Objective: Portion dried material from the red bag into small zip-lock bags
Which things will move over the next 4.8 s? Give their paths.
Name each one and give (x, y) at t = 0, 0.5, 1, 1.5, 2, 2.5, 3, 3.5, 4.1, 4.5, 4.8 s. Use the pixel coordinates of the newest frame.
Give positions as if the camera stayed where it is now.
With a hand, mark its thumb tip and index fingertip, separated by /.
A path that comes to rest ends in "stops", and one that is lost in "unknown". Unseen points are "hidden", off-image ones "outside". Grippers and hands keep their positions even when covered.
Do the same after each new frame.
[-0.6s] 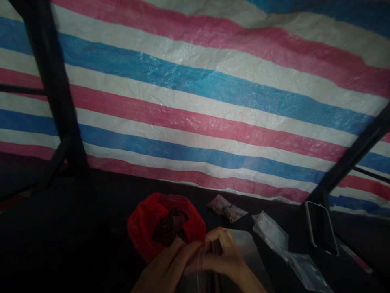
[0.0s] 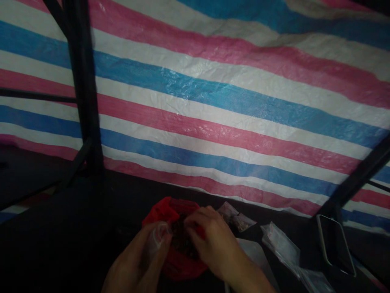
small clear zip-lock bag: (157, 240) (169, 234) (153, 225) (144, 222) (169, 228) (184, 237) (171, 227) (169, 243) (167, 231) (179, 234) (174, 238)
small clear scoop cup: hidden hidden hidden (177, 227) (184, 222) (190, 229) (193, 217) (188, 239) (190, 226) (184, 228) (177, 234)
left hand: (167, 231)/(168, 230) (172, 230)/(167, 229) (168, 229)/(167, 217) (168, 222)/(166, 215) (169, 225)/(175, 218) (190, 233)/(191, 219) (177, 221)/(179, 214) (180, 251)/(179, 235) (179, 227)/(176, 216) (180, 230)/(183, 222) (185, 230)/(184, 226)
right hand: (190, 229)/(182, 228) (195, 222)/(187, 222) (193, 226)/(182, 228) (182, 233)/(170, 230) (186, 227)/(181, 216) (199, 230)/(174, 224) (204, 224)/(180, 221) (203, 245)/(185, 235) (193, 235)/(187, 222) (190, 235)/(168, 229) (191, 236)/(161, 232)

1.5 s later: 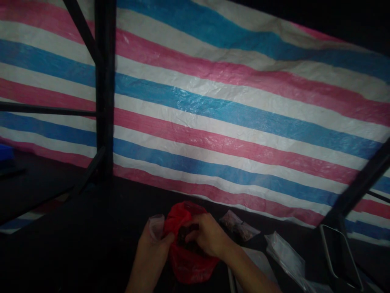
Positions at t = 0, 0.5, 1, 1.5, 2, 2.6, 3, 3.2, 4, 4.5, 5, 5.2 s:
small clear zip-lock bag: (156, 228) (177, 235) (192, 244) (180, 234) (177, 250) (175, 237) (187, 241) (182, 245) (172, 234) (165, 227) (175, 234) (177, 236)
small clear scoop cup: (185, 234) (195, 227) (200, 235) (201, 223) (195, 246) (197, 233) (194, 234) (188, 240) (188, 236) (190, 232) (191, 226) (187, 230)
left hand: (178, 228)/(175, 222) (178, 231)/(182, 226) (198, 240)/(198, 226) (186, 228)/(186, 221) (188, 258)/(186, 243) (187, 234)/(184, 224) (188, 237)/(190, 229) (193, 237)/(191, 233) unknown
right hand: (189, 240)/(178, 237) (196, 233)/(191, 222) (207, 236)/(185, 230) (211, 231)/(189, 228) (210, 253)/(191, 243) (200, 243)/(194, 230) (198, 241)/(178, 235) (200, 242)/(172, 237) (198, 238)/(184, 231) (195, 241)/(181, 233) (194, 234)/(185, 224) (193, 237)/(176, 234)

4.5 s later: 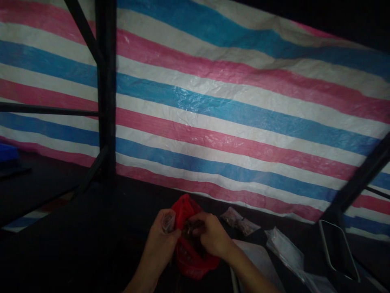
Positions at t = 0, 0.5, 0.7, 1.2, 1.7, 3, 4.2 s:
small clear zip-lock bag: (168, 222) (179, 229) (180, 230) (172, 230) (166, 226) (180, 227) (178, 234)
small clear scoop cup: (192, 227) (193, 221) (190, 225) (196, 221) hidden (185, 222) (194, 228)
left hand: (179, 229)/(176, 216) (188, 223)/(188, 225) (187, 226)/(189, 227) (179, 227)/(178, 226) (175, 228)/(173, 225) (187, 222)/(185, 219) (185, 228)/(184, 233)
right hand: (197, 235)/(183, 228) (197, 229)/(188, 219) (195, 231)/(179, 228) (204, 225)/(188, 222) (204, 222)/(192, 214) (193, 222)/(169, 221) (197, 235)/(188, 223)

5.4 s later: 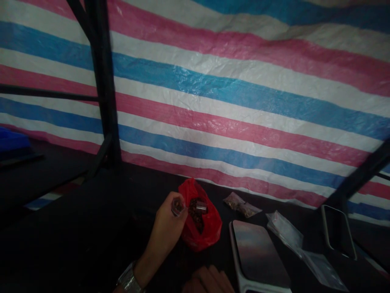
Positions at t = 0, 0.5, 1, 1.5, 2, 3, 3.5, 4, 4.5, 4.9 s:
small clear zip-lock bag: (177, 207) (172, 206) (174, 206) (172, 205) (182, 211) (204, 222) (201, 216) (207, 209) (210, 211) (204, 231)
left hand: (185, 206)/(183, 205) (180, 206)/(178, 205) (184, 203)/(179, 203) (181, 204)/(178, 201) (187, 207)/(182, 192) (207, 210)/(206, 220) (210, 212)/(201, 208) (201, 211)/(205, 202) (206, 208)/(207, 200) (202, 218)/(203, 219)

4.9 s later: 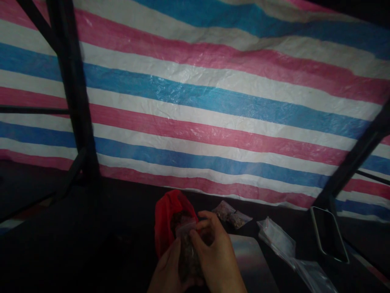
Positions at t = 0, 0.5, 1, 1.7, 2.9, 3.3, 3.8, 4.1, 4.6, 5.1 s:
small clear zip-lock bag: (189, 252) (188, 250) (190, 231) (242, 257) (242, 258) (243, 258) (238, 247) (233, 239) (186, 230) (188, 226)
left hand: (185, 238)/(188, 237) (186, 234)/(195, 245) (180, 234)/(187, 216) (178, 221)/(183, 226) (188, 235)/(190, 239) (191, 239)/(193, 243) unknown
right hand: (191, 232)/(192, 217) (188, 228)/(188, 220) (196, 224)/(193, 223) (246, 230)/(250, 243) (280, 228)/(271, 231) (254, 238)/(249, 241) (239, 253)/(239, 230) (232, 245)/(229, 220) (192, 234)/(174, 226) (193, 234)/(177, 216)

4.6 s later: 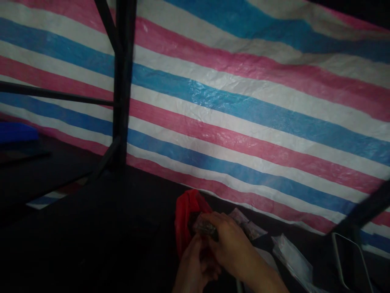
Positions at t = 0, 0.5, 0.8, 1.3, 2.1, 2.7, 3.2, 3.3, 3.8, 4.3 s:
small clear zip-lock bag: (207, 230) (207, 226) (210, 226) (227, 246) (261, 277) (263, 276) (263, 276) (263, 276) (262, 279) (217, 241)
left hand: (206, 230)/(209, 235) (206, 230)/(210, 234) (202, 228)/(200, 221) (222, 238)/(223, 238) (219, 233)/(215, 231) (219, 233)/(217, 233) (220, 233)/(218, 235) (221, 233)/(220, 237) (227, 242)/(227, 248) (211, 226)/(212, 228)
right hand: (213, 235)/(195, 223) (214, 234)/(198, 214) (209, 232)/(208, 206) (234, 239)/(231, 248) (274, 252)/(269, 251) (287, 248)/(278, 249) (279, 249)/(270, 252) (275, 249)/(267, 249) (265, 247)/(263, 253) (217, 205)/(212, 211)

